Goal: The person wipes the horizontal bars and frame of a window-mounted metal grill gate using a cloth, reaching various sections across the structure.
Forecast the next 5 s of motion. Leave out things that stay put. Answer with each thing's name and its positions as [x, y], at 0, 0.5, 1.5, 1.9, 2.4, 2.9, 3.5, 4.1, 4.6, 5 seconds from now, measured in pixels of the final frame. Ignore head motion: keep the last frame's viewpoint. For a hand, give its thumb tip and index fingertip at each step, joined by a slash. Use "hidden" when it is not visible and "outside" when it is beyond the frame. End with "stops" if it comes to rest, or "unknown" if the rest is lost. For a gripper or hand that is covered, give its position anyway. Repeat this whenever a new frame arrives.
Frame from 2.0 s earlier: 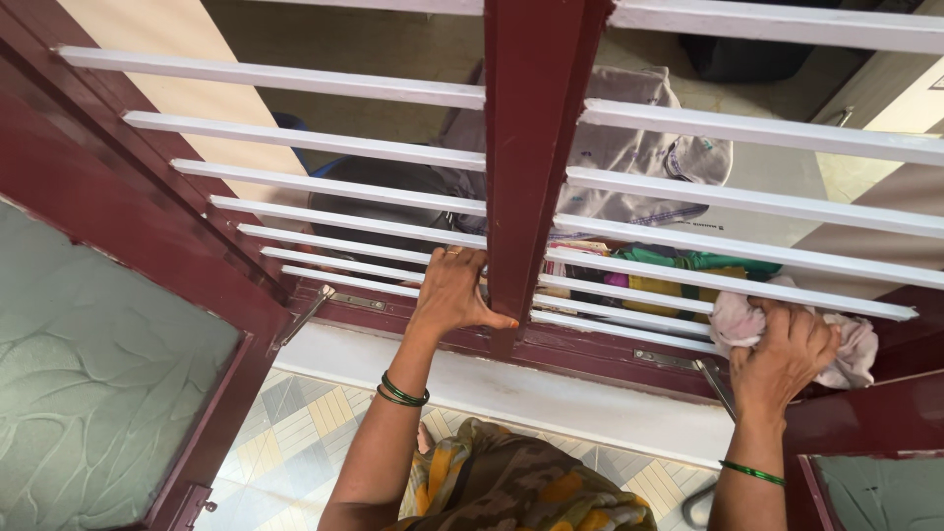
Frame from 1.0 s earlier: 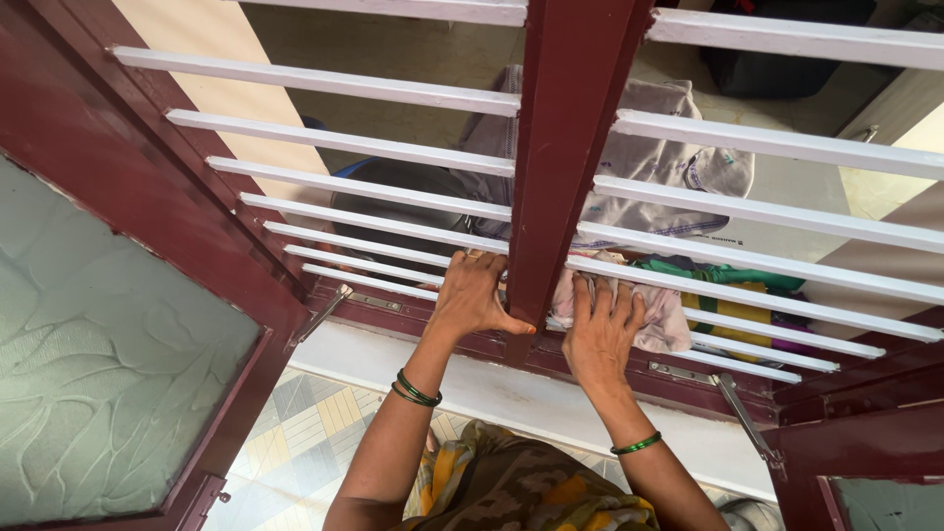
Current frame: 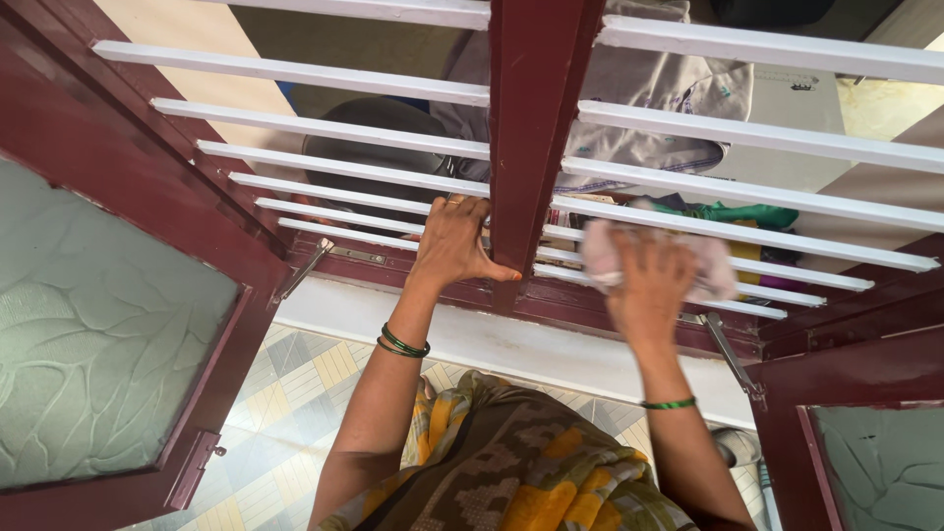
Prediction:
pale pink cloth: [658, 258] [809, 295] [616, 254] [792, 291] [807, 295] [639, 265] [623, 258] [818, 297] [807, 307] [614, 269]
left hand: [516, 287]/[488, 212] [521, 296]/[490, 223] [516, 292]/[487, 217] [515, 293]/[487, 217] [518, 296]/[488, 220] [520, 296]/[490, 221] [522, 293]/[495, 216] [524, 296]/[495, 223] stops
right hand: [632, 281]/[622, 234] [762, 289]/[779, 283] [593, 276]/[579, 233] [722, 290]/[750, 267] [757, 315]/[776, 285] [600, 280]/[611, 237] [601, 279]/[583, 235] [777, 324]/[800, 286] [740, 300]/[778, 272] [574, 288]/[573, 241]

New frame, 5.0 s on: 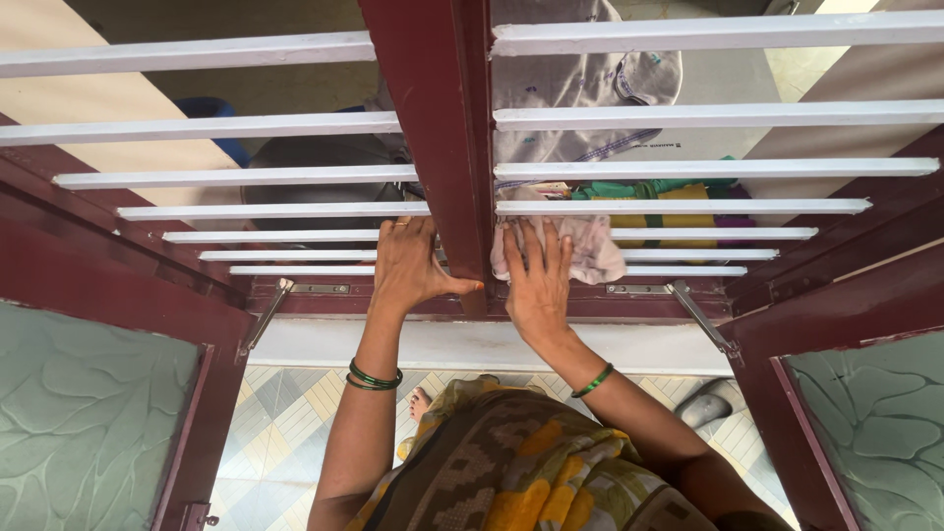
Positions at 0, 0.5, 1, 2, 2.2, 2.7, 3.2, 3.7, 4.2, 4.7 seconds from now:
pale pink cloth: [561, 246] [540, 264] [692, 256] [546, 256] [545, 257] [715, 257] [698, 274] [544, 274] [518, 321] [598, 326]
right hand: [528, 273]/[515, 228] [531, 295]/[501, 268] [668, 277]/[664, 235] [517, 282]/[501, 239] [525, 286]/[499, 244] [688, 270]/[697, 238] [669, 298]/[686, 263] [541, 296]/[524, 272] [531, 339]/[504, 329] [600, 336]/[575, 318]

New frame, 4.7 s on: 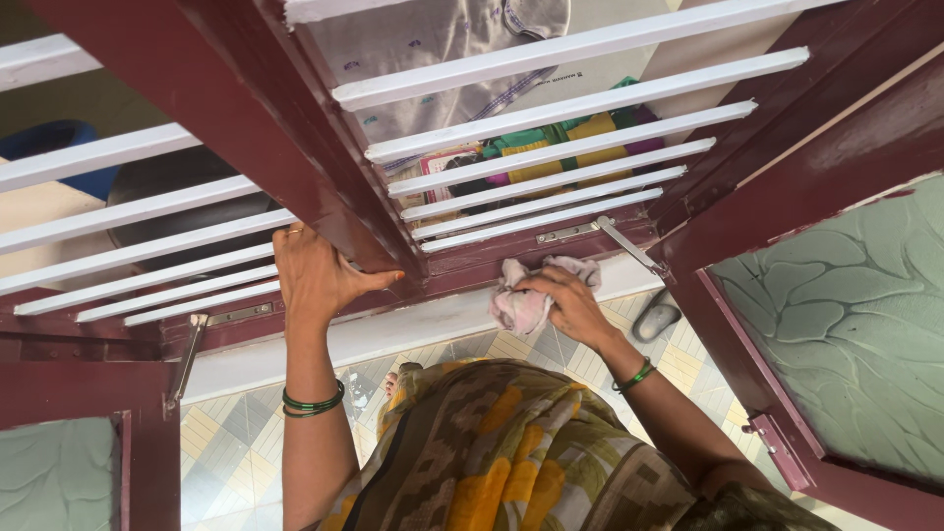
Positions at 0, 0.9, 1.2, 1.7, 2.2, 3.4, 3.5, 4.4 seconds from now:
pale pink cloth: [540, 292] [532, 269] [490, 272] [449, 295] [480, 289] [350, 321] [340, 323] [338, 457]
left hand: [402, 282]/[341, 249] [398, 287]/[342, 238] [397, 285]/[342, 231] [400, 285]/[340, 235] [394, 290]/[334, 236] [357, 393]/[353, 310] [341, 377]/[345, 311] [208, 525]/[292, 427]
right hand: [544, 301]/[517, 290] [540, 281]/[513, 272] [482, 289]/[458, 274] [463, 318]/[432, 295] [487, 314]/[457, 287] [372, 366]/[332, 312] [367, 378]/[319, 316] [650, 84]/[634, 116]

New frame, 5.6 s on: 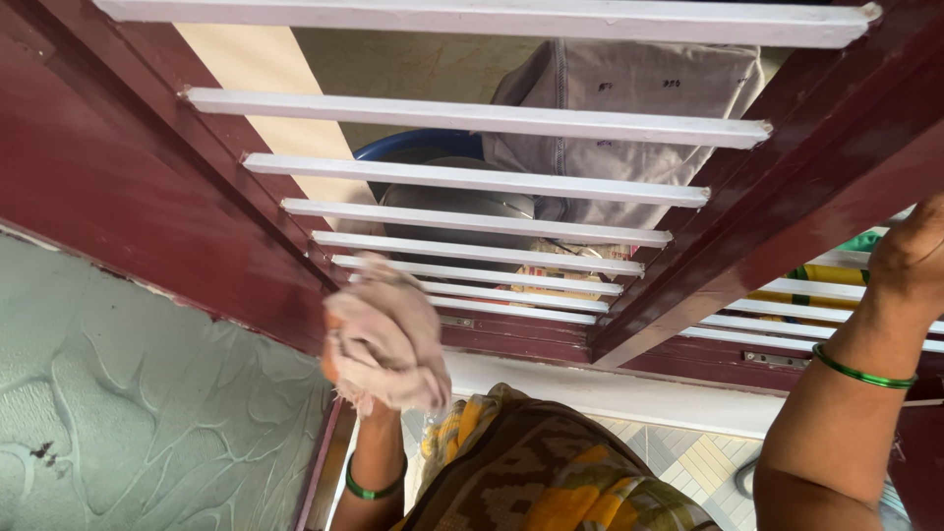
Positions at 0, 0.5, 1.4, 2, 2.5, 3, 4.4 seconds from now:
pale pink cloth: [386, 339] [403, 263] [491, 250] [583, 267] [385, 247] [379, 241] [402, 258]
left hand: [390, 355]/[384, 307] [451, 268]/[415, 258] [519, 284]/[512, 239] [595, 280]/[607, 262] [420, 256]/[407, 231] [428, 242]/[397, 223] [444, 271]/[427, 240]
right hand: [935, 206]/[899, 195] [933, 195]/[897, 180] outside/[903, 163] outside/[904, 162] outside/[921, 150] outside/[913, 168] outside/[917, 198]

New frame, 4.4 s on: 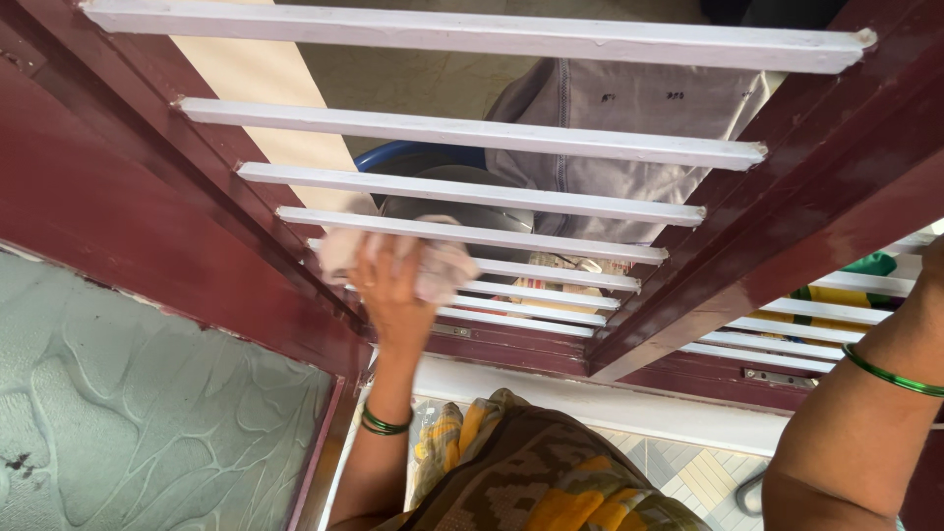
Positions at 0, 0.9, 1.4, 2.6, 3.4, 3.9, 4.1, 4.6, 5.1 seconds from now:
pale pink cloth: [398, 260] [406, 277] [493, 309] [570, 337] [637, 275] [608, 309] [603, 323] [556, 359] [549, 358]
left hand: [439, 273]/[423, 242] [447, 280]/[424, 254] [524, 340]/[497, 296] [607, 358]/[565, 325] [715, 315]/[627, 248] [660, 320]/[613, 284] [653, 328]/[602, 295] [568, 378]/[554, 354] [554, 369]/[548, 353]
right hand: outside/[911, 203] outside/[898, 196] [894, 181]/[875, 190] [917, 182]/[897, 182] [913, 196]/[901, 189] [936, 199]/[922, 197] [941, 196]/[920, 200] [939, 196]/[919, 199] [926, 193]/[912, 189]

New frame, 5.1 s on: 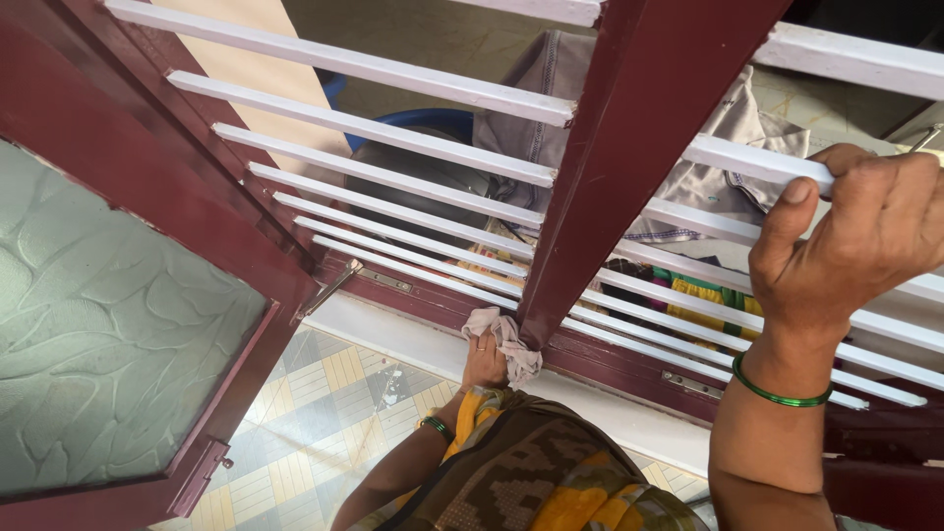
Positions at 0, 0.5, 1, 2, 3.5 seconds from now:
pale pink cloth: [501, 342] [471, 332] [430, 309] [479, 335] [479, 334]
left hand: [505, 354]/[500, 337] [466, 347]/[475, 336] [438, 336]/[440, 297] [490, 353]/[494, 330] [486, 367]/[499, 333]
right hand: [813, 202]/[816, 202] [809, 206]/[816, 196] [839, 210]/[829, 187] [820, 207]/[817, 193] [809, 207]/[813, 197]

